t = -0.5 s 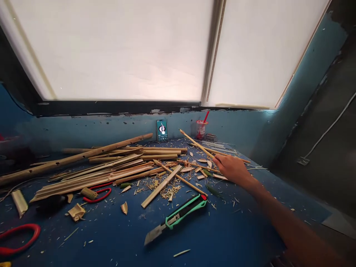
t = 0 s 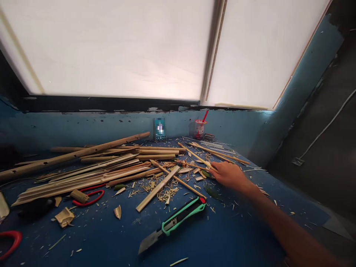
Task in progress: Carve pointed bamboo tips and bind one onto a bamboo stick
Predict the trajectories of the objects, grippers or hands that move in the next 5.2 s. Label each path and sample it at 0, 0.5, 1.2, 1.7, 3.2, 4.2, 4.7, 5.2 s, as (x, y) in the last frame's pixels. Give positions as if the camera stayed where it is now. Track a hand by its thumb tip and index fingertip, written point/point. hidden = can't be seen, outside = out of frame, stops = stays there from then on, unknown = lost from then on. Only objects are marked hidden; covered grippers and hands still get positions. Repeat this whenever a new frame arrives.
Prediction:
green utility knife: (176, 220) (174, 223) (172, 209) (186, 191) (190, 208) (194, 231) (195, 234) (198, 234)
flat bamboo strip with green back: (159, 188) (159, 188) (163, 183) (151, 236) (143, 237) (148, 249) stops
right hand: (209, 173)/(215, 171) (185, 202)/(182, 191) (180, 218)/(163, 198) (182, 199)/(174, 187) (179, 207)/(175, 200) (170, 252)/(185, 246) (168, 257)/(187, 251) (173, 259)/(194, 255)

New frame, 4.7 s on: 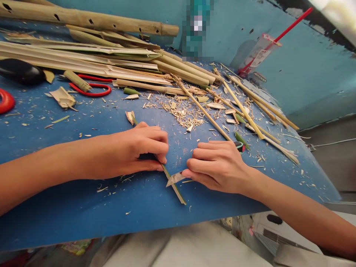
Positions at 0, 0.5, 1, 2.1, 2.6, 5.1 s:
green utility knife: (206, 162) (210, 164) (216, 169) (206, 167) (209, 167) (208, 147)
flat bamboo strip with green back: (158, 160) (159, 160) (160, 162) (159, 159) (159, 160) (144, 154)
left hand: (163, 164)/(158, 168) (163, 165)/(158, 168) (162, 163)/(159, 167) (163, 164)/(160, 167) (163, 163)/(159, 167) (146, 169)/(152, 168)
right hand: (180, 173)/(197, 173) (185, 175)/(205, 178) (193, 186)/(213, 183) (179, 176)/(199, 176) (182, 181)/(202, 179) (198, 32)/(204, 35)

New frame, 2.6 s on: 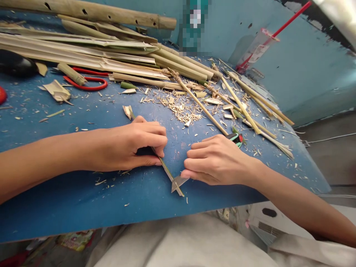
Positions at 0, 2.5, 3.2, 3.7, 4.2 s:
green utility knife: (207, 161) (205, 142) (197, 148) (198, 153) (195, 158)
flat bamboo strip with green back: (157, 154) (142, 148) (152, 162) (150, 158) (150, 157)
left hand: (161, 157)/(157, 161) (145, 164)/(151, 161) (147, 168)/(151, 167) (150, 163)/(149, 167) (150, 165)/(146, 165)
right hand: (180, 174)/(200, 172) (197, 26)/(202, 30) (190, 154)/(185, 146) (184, 158)/(186, 150) (174, 163)/(181, 165)

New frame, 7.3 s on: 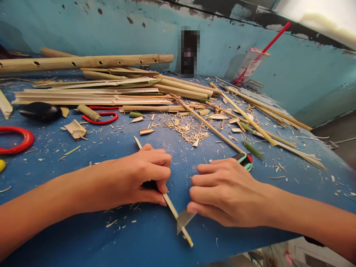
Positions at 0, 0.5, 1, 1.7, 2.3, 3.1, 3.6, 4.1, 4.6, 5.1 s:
green utility knife: (216, 189) (221, 194) (205, 184) (212, 194) (226, 204) (227, 190) (205, 188) (209, 198) (222, 211) (204, 195)
left hand: (167, 199)/(157, 198) (166, 198)/(154, 198) (166, 199)/(155, 204) (167, 201)/(154, 202) (168, 201)/(152, 203) (163, 204)/(167, 200) (163, 204)/(156, 203) stops
right hand: (186, 208)/(207, 205) (194, 216)/(219, 211) (175, 194)/(195, 196) (177, 209)/(201, 209) (189, 219)/(214, 220) (192, 197)/(215, 203) (174, 200)/(198, 201) (173, 216)/(199, 215) (186, 239)/(215, 231) (169, 212)/(194, 207)

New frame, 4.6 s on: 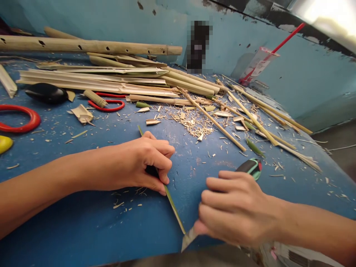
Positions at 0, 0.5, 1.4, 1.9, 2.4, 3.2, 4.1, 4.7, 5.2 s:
green utility knife: (224, 200) (207, 185) (211, 189) (218, 198) (213, 193) (220, 201) (208, 186) (215, 195) (227, 203)
left hand: (168, 191)/(158, 190) (168, 193)/(159, 191) (168, 193)/(157, 191) (167, 197)/(159, 193) stops
right hand: (189, 223)/(215, 218) (174, 198)/(196, 196) (177, 201)/(200, 200) (185, 215)/(208, 213) (177, 209)/(200, 206) (188, 225)/(212, 218) (175, 203)/(197, 204) (182, 216)/(204, 215) (192, 227)/(212, 221)

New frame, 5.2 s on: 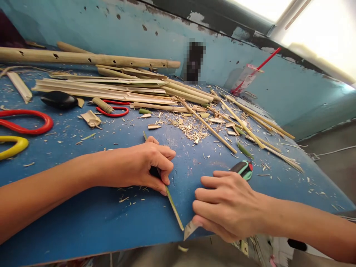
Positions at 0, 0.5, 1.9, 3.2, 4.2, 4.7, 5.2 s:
green utility knife: (220, 197) (206, 187) (212, 194) (218, 202) (206, 185) stops
right hand: (190, 217)/(208, 214) (179, 197)/(196, 198) (182, 211)/(206, 213) (188, 221)/(195, 210) (182, 196)/(195, 194) (181, 192)/(196, 195) (183, 194)/(203, 200)

